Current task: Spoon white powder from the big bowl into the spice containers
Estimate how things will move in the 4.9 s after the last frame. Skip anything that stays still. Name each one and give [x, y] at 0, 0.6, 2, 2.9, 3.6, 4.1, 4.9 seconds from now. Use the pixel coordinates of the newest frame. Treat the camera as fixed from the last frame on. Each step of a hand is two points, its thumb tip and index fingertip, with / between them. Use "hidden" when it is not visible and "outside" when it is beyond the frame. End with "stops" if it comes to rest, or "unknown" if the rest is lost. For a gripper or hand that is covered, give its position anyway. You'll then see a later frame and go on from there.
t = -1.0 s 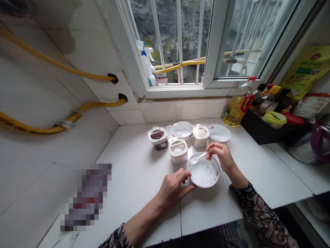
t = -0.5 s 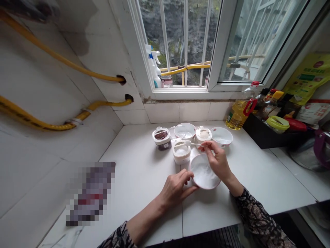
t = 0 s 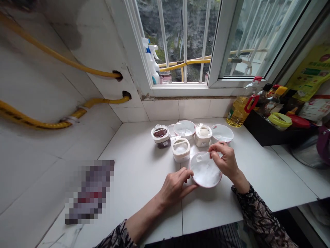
small white plastic spoon: [205, 157] [201, 165] [195, 146] [202, 166] [203, 161] [201, 165] [203, 155]
right hand: [213, 150]/[209, 154] [208, 157]/[205, 163] [208, 143]/[206, 144] [205, 160]/[202, 166] [212, 153]/[209, 156] [207, 158]/[204, 163] [213, 148]/[211, 150]

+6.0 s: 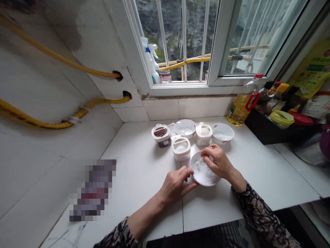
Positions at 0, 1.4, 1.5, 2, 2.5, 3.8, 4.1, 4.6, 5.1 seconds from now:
small white plastic spoon: [200, 163] [195, 141] [190, 145] [184, 147] [187, 147] [209, 162] [204, 165] [204, 159] [199, 163]
left hand: [197, 182]/[193, 176] [197, 183]/[192, 176] [198, 183]/[193, 176] [198, 183]/[192, 176] [198, 183]/[192, 176] [196, 182]/[197, 182] [196, 183]/[194, 182] [194, 182]/[192, 172] [195, 182]/[192, 174]
right hand: [206, 155]/[201, 160] [207, 140]/[204, 141] [201, 145]/[196, 146] [194, 146]/[186, 149] [196, 145]/[190, 148] [214, 153]/[211, 158] [209, 157]/[205, 163] [210, 151]/[206, 155] [205, 156]/[201, 161]

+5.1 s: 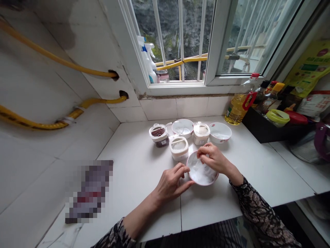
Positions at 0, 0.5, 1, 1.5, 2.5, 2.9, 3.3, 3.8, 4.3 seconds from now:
small white plastic spoon: [197, 162] [200, 159] [196, 142] [200, 148] [197, 159] [198, 158] [197, 145] [198, 146] [195, 163]
right hand: [203, 155]/[199, 160] [208, 149]/[205, 151] [207, 139]/[205, 139] [211, 142]/[206, 144] [205, 150]/[203, 153] [207, 149]/[204, 151] [208, 140]/[206, 141] [209, 143]/[204, 146] [201, 157]/[196, 161]

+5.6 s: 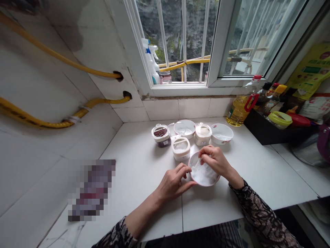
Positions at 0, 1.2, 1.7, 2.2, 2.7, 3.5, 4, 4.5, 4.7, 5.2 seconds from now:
small white plastic spoon: [198, 163] [188, 146] [203, 161] [203, 162] [203, 159] [189, 147] [201, 160] [201, 159] [201, 160] [198, 162]
right hand: [203, 156]/[200, 160] [198, 148]/[192, 150] [208, 153]/[205, 159] [208, 151]/[205, 155] [210, 148]/[207, 151] [200, 149]/[193, 151] [205, 153]/[202, 158] [209, 150]/[206, 153] [207, 151]/[204, 156] [204, 155]/[201, 161]

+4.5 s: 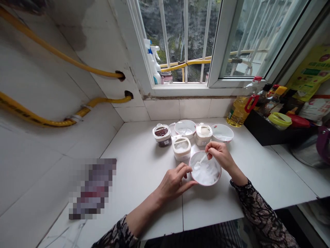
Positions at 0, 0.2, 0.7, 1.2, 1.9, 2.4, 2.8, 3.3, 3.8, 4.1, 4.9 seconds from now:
small white plastic spoon: [202, 159] [202, 159] [199, 162] [201, 160] [192, 141] [206, 159] [205, 164] [206, 160] [200, 147] [189, 145] [203, 163]
right hand: [209, 150]/[206, 153] [208, 151]/[205, 155] [204, 155]/[201, 161] [208, 152]/[205, 155] [202, 142]/[199, 143] [211, 150]/[208, 156] [208, 154]/[206, 160] [211, 149]/[209, 152] [209, 143]/[207, 143] [200, 147]/[195, 148] [206, 155]/[204, 161]

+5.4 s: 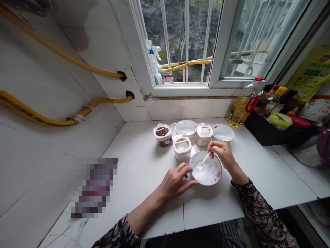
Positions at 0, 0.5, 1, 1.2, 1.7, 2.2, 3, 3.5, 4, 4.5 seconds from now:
small white plastic spoon: [204, 161] [200, 154] [191, 145] [198, 145] [203, 162] [203, 159] [190, 145] [201, 160] [202, 161] [203, 157]
right hand: [211, 149]/[208, 152] [209, 147]/[207, 148] [203, 147]/[196, 149] [210, 144]/[206, 145] [207, 155]/[204, 160] [211, 149]/[209, 151] [202, 147]/[195, 150] [206, 154]/[202, 158] [209, 153]/[205, 155] [212, 148]/[209, 150]

